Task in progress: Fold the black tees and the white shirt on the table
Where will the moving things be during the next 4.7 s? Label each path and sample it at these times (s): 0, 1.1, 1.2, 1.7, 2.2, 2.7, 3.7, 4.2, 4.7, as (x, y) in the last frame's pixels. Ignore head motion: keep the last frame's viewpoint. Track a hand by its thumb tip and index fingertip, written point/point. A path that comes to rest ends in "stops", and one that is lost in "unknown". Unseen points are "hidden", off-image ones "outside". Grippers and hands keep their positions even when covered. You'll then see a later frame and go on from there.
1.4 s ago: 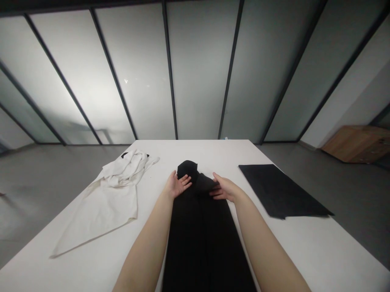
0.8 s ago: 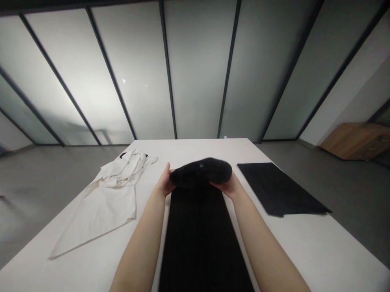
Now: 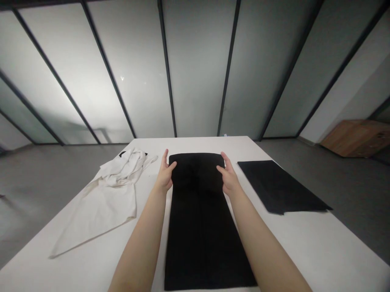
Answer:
plain black T-shirt: (200, 215) (202, 223) (202, 224) (202, 222) (202, 227) (201, 221) (196, 183) stops
left hand: (179, 163)/(169, 152) (184, 178)/(183, 171) (185, 180)/(184, 172) (180, 184)/(170, 176) (181, 221)/(180, 209) (183, 207)/(182, 200) (180, 181)/(178, 177) (178, 195)/(174, 192) (178, 198)/(175, 197)
right hand: (216, 167)/(221, 153) (216, 180)/(216, 170) (215, 180)/(216, 171) (216, 183)/(221, 175) (226, 220)/(221, 210) (218, 207)/(216, 202) (212, 185)/(213, 177) (220, 196)/(223, 192) (224, 198)/(224, 195)

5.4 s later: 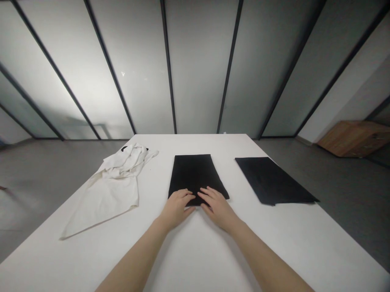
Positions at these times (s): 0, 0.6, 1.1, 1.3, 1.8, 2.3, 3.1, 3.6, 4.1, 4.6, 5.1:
plain black T-shirt: (195, 177) (195, 178) (195, 177) (196, 178) (195, 179) (195, 176) (195, 178) (195, 174) (195, 176) (196, 185) (196, 184)
left hand: (193, 206)/(196, 197) (186, 203)/(193, 192) (193, 207)/(196, 202) (190, 203)/(191, 204) (175, 202)/(174, 204) (192, 204)/(196, 194) (172, 194)/(177, 189) (173, 186)/(175, 182) (172, 196)/(179, 187) (176, 197)/(175, 206) (186, 199)/(186, 187)
right hand: (203, 204)/(196, 194) (211, 203)/(201, 192) (203, 207)/(197, 201) (206, 203)/(201, 204) (220, 199)/(218, 202) (202, 204)/(195, 195) (221, 204)/(212, 192) (221, 195)/(213, 189) (223, 197)/(212, 190) (216, 194)/(220, 206) (202, 202)/(201, 191)

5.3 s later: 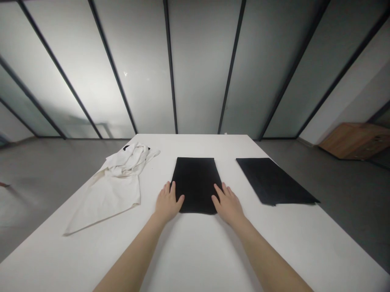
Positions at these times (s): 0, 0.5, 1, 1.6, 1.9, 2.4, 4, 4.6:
plain black T-shirt: (197, 184) (197, 185) (197, 185) (196, 185) (197, 184) (198, 207) (197, 215) (196, 214)
left hand: (181, 194)/(175, 181) (171, 191)/(170, 198) (177, 188)/(176, 193) (175, 194)/(170, 198) (178, 188)/(172, 185) (174, 219)/(172, 223) (188, 169)/(190, 165) (188, 171)/(190, 168)
right hand: (214, 196)/(214, 185) (219, 194)/(222, 194) (219, 193)/(217, 194) (217, 199)/(223, 202) (214, 194)/(221, 185) (226, 221)/(228, 223) (200, 169)/(193, 166) (190, 183)/(188, 171)

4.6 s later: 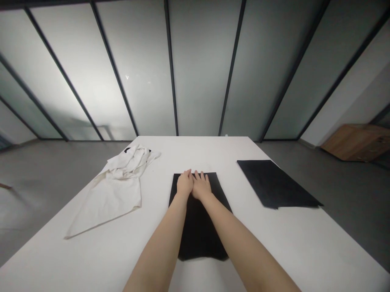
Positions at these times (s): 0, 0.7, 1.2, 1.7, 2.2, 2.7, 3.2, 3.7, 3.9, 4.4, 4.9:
plain black T-shirt: (197, 217) (197, 214) (199, 213) (199, 212) (198, 215) (199, 214) (199, 213) (200, 214) (204, 220) (207, 227) (207, 228)
left hand: (189, 174)/(191, 171) (179, 177)/(174, 173) (179, 175)/(176, 172) (175, 172)/(171, 167) (193, 184)/(189, 176) (179, 196)/(171, 186) (176, 202)/(173, 198) (179, 204)/(177, 195) (183, 222)/(182, 213) (170, 192)/(170, 185) (170, 191)/(167, 186)
right hand: (191, 186)/(189, 173) (208, 176)/(212, 172) (211, 174)/(213, 171) (216, 173)/(217, 168) (196, 185)/(196, 177) (218, 191)/(221, 183) (220, 208)/(222, 200) (221, 212)/(218, 211) (226, 210)/(222, 211) (227, 211)/(222, 211) (229, 220)/(220, 208)

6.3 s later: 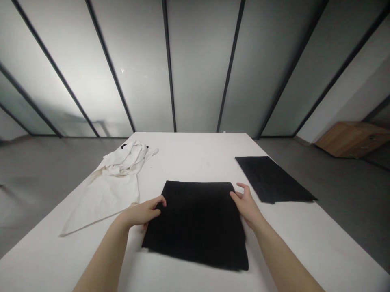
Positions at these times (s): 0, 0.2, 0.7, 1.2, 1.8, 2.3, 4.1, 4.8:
plain black T-shirt: (198, 222) (198, 224) (198, 225) (198, 226) (199, 225) (200, 225) (267, 162) (272, 172)
left hand: (161, 213)/(165, 207) (163, 205)/(160, 208) (195, 214)/(194, 198) (189, 202)/(184, 189) (179, 187)/(176, 181) (173, 185)/(168, 186) (163, 175)/(169, 176) (164, 175)/(168, 177)
right hand: (229, 191)/(235, 183) (229, 196)/(230, 187) (198, 220)/(202, 200) (206, 204)/(212, 192) (213, 190)/(216, 183) (219, 192)/(225, 189) (294, 163)/(280, 159) unknown

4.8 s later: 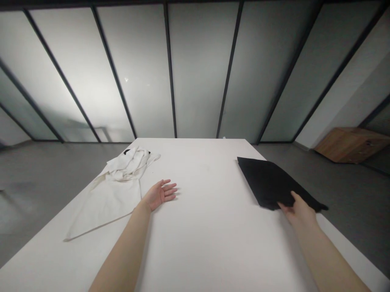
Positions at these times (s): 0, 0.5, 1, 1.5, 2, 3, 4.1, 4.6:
plain black T-shirt: (267, 176) (269, 185) stops
white shirt: (118, 186) (118, 186) (118, 186) (117, 185) (153, 190) (159, 195) (173, 187) (183, 201)
left hand: (166, 180)/(170, 182) (167, 181)/(168, 181) (142, 178)/(141, 173) (138, 190)/(141, 185) (182, 194)/(184, 194) (144, 181)/(142, 179) (157, 180)/(158, 175) (153, 183)/(153, 185)

